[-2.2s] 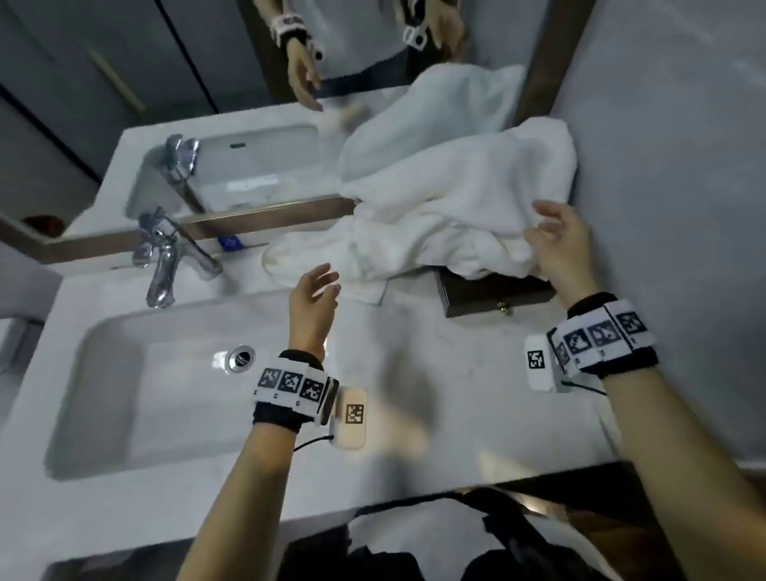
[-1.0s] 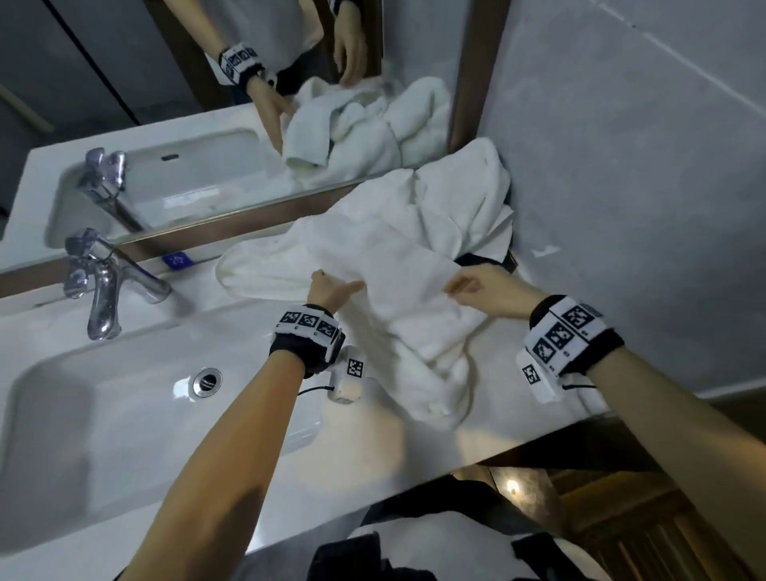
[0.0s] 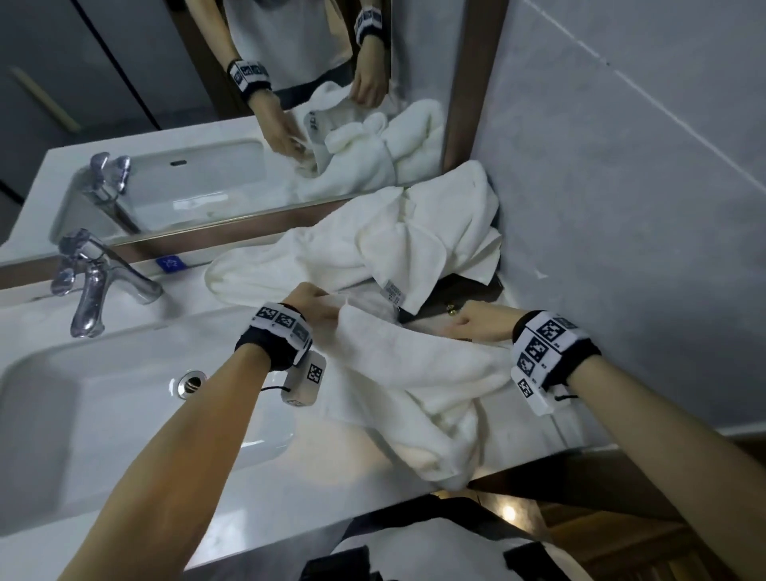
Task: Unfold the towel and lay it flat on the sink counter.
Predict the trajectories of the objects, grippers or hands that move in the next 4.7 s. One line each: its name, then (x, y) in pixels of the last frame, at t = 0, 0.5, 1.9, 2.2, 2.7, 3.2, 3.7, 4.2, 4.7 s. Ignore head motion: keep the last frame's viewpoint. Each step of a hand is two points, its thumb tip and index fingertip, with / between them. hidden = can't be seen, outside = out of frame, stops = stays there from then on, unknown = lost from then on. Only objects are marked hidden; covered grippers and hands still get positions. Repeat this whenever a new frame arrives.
white towel with red logo: (413, 383) (386, 392) (380, 334) (355, 345) (316, 338) (342, 301) (385, 307) (384, 312) (378, 327)
left hand: (347, 306)/(332, 311) (291, 345)/(296, 340) (302, 301)/(305, 299) (263, 290)/(269, 282) (202, 291)/(206, 291) (262, 260)/(263, 260) (370, 240)/(365, 237) (369, 234)/(361, 234) (351, 250)/(344, 260)
right hand: (433, 331)/(459, 348) (351, 341)/(355, 328) (388, 232)/(386, 229) (366, 288)/(362, 284) (374, 266)/(388, 262) (387, 165)/(390, 174) (378, 223)/(375, 195) (364, 262)/(369, 254) (369, 255)/(380, 265)

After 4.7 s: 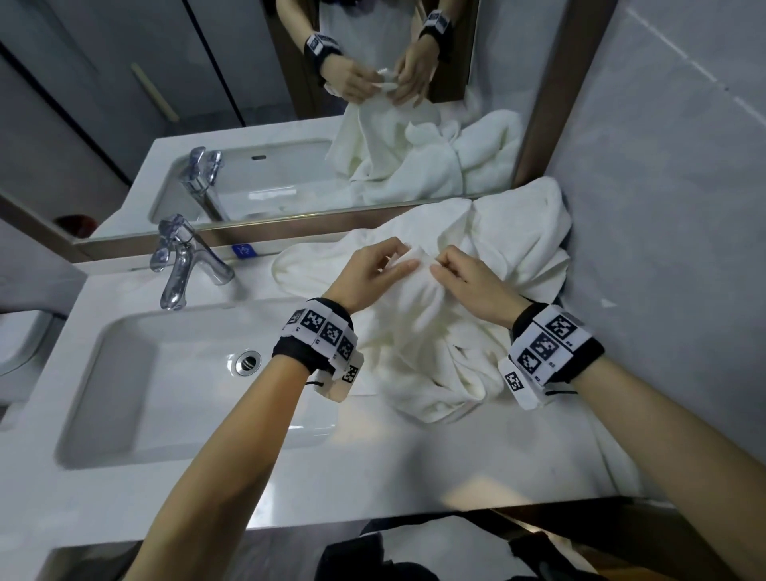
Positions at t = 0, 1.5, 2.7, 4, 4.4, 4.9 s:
white towel with red logo: (431, 338) (419, 325) (401, 303) (399, 307) (407, 319) (397, 311)
left hand: (414, 260)/(406, 269) (299, 239)/(298, 245) (283, 261)/(280, 260) (286, 275)/(288, 274) (287, 289)/(289, 290) (231, 288)/(239, 290)
right hand: (431, 266)/(441, 277) (519, 292)/(536, 294) (519, 243)/(542, 258) (518, 274)/(534, 285) (475, 286)/(484, 287) (511, 242)/(521, 240)

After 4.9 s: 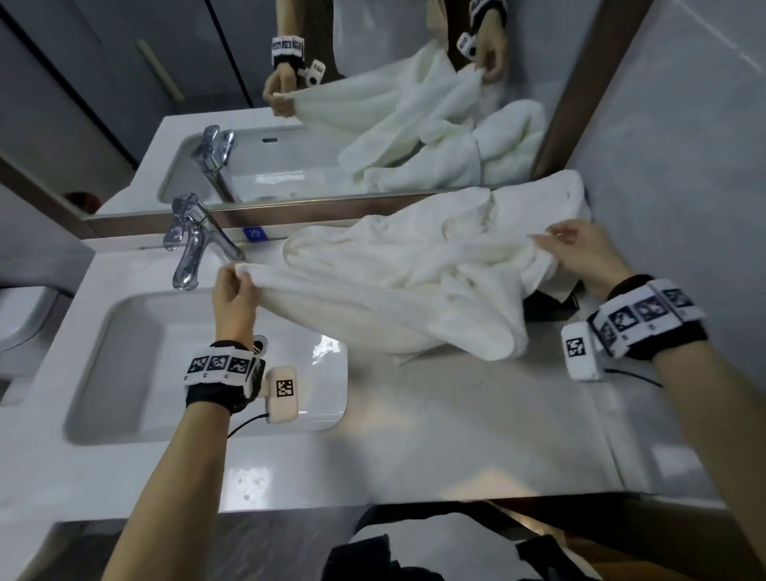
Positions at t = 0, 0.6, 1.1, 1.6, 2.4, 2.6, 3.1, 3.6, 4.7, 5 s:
white towel with red logo: (413, 300) (422, 314) (406, 321) (400, 316) (473, 350) (469, 352) (467, 344) (439, 302) (448, 316) (464, 321)
left hand: (246, 270)/(255, 272) (253, 254)/(258, 251) (284, 266)/(290, 267) (294, 254)/(299, 258) (432, 293)/(432, 290) (434, 296)/(433, 296) (378, 272)/(408, 264) (300, 257)/(297, 247) (404, 305)/(410, 296) (422, 322)/(437, 285)
right hand: (533, 235)/(542, 233) (561, 280)/(579, 279) (371, 343)/(361, 309) (383, 323)/(408, 316) (599, 308)/(623, 311) (599, 299)/(610, 296) (606, 276)/(610, 269) (610, 211)/(608, 203) (439, 348)/(455, 352) (466, 348)/(488, 357)

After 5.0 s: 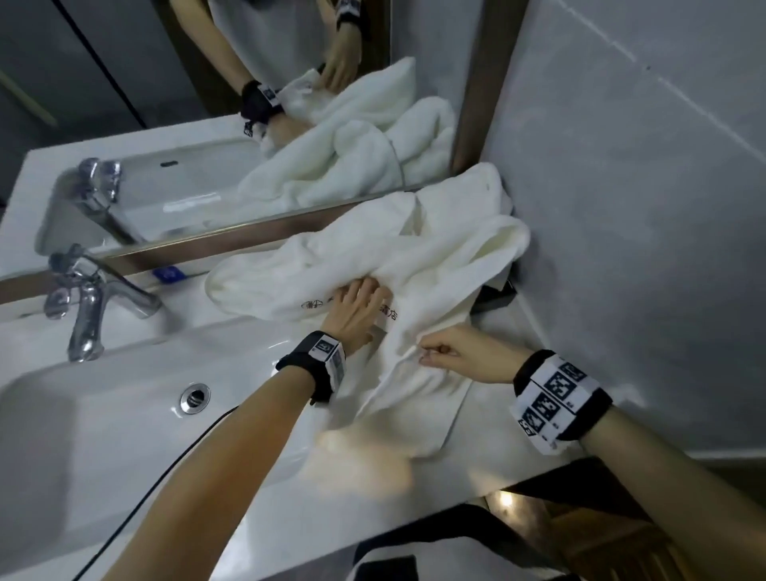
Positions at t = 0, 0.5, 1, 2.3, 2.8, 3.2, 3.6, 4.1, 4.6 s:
white towel with red logo: (413, 329) (403, 344) (377, 362) (382, 357) (357, 333) (360, 328) (379, 337) (374, 347) (365, 335)
left hand: (372, 337)/(379, 295) (346, 274)/(347, 285) (313, 287)/(315, 307) (315, 270)/(318, 299) (201, 243)/(215, 264) (197, 257)/(212, 268) (285, 277)/(283, 297) (316, 280)/(311, 301) (311, 304)/(307, 316)
right hand: (420, 359)/(442, 365) (402, 329)/(411, 337) (353, 352)/(344, 358) (371, 317)/(382, 310) (491, 277)/(490, 275) (462, 250)/(491, 262) (472, 223)/(480, 220) (367, 275)/(361, 259) (341, 235)/(351, 238)

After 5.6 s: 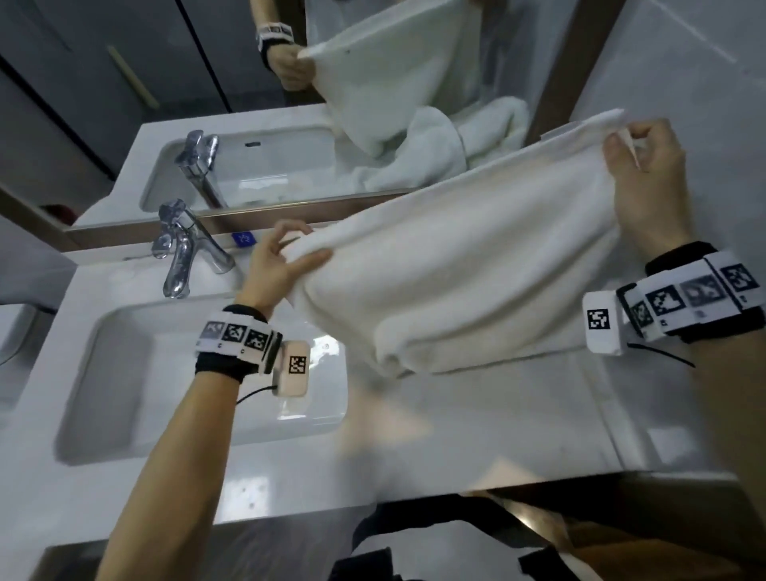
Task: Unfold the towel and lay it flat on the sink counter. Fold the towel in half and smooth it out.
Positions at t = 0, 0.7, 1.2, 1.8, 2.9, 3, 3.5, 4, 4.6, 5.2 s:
white towel with red logo: (467, 264) (468, 341) (465, 346) (468, 279) (460, 373) (460, 377) (453, 374) (458, 380) (454, 395) (454, 399)
left hand: (327, 253)/(313, 235) (372, 339)/(355, 336) (337, 337)/(343, 329) (243, 221)/(260, 228) (338, 305)/(336, 303) (342, 307)/(334, 306) (327, 313)/(325, 318) (339, 341)/(346, 349) (335, 352)/(329, 371) (345, 315)/(340, 324)
right hand: (614, 132)/(611, 135) (589, 268)/(584, 266) (576, 276)/(567, 285) (681, 148)/(673, 173) (551, 277)/(551, 287) (545, 277)/(543, 286) (551, 301)/(549, 301) (547, 349)/(553, 359) (555, 372)/(557, 373) (537, 318)/(537, 325)

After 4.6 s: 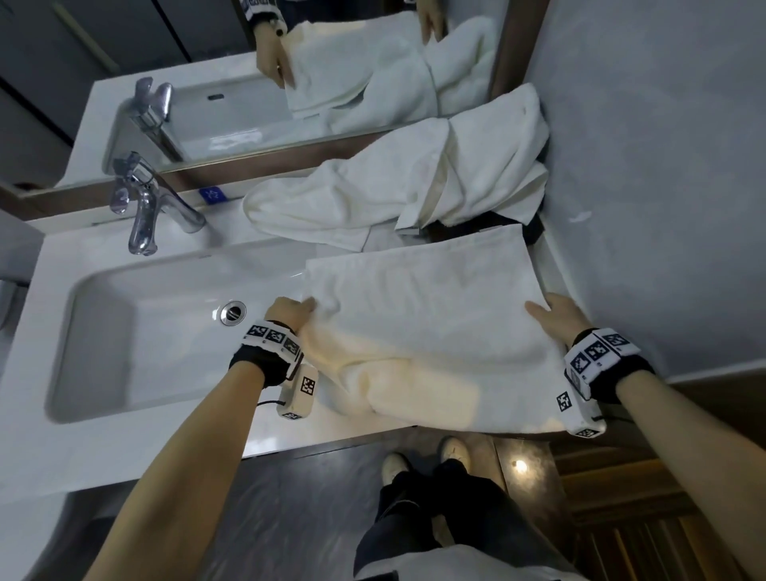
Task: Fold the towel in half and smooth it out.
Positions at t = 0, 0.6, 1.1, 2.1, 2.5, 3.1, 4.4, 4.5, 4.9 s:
white towel with red logo: (431, 333) (431, 336) (433, 345) (438, 296) (438, 309) (435, 313) (435, 316) stops
left hand: (311, 300)/(307, 319) (319, 263)/(314, 272) (313, 277)/(310, 291) (320, 260)/(322, 282) (318, 295)/(328, 297) (312, 333)/(324, 341) (331, 414)/(330, 390) (310, 410)/(313, 395) (335, 428)/(320, 405)
right hand: (528, 304)/(532, 306) (510, 252)/(511, 261) (523, 257)/(521, 266) (525, 235)/(528, 247) (539, 290)/(546, 292) (542, 327)/(546, 340) (538, 314)/(547, 307) (539, 314)/(547, 307) (542, 330)/(554, 320)

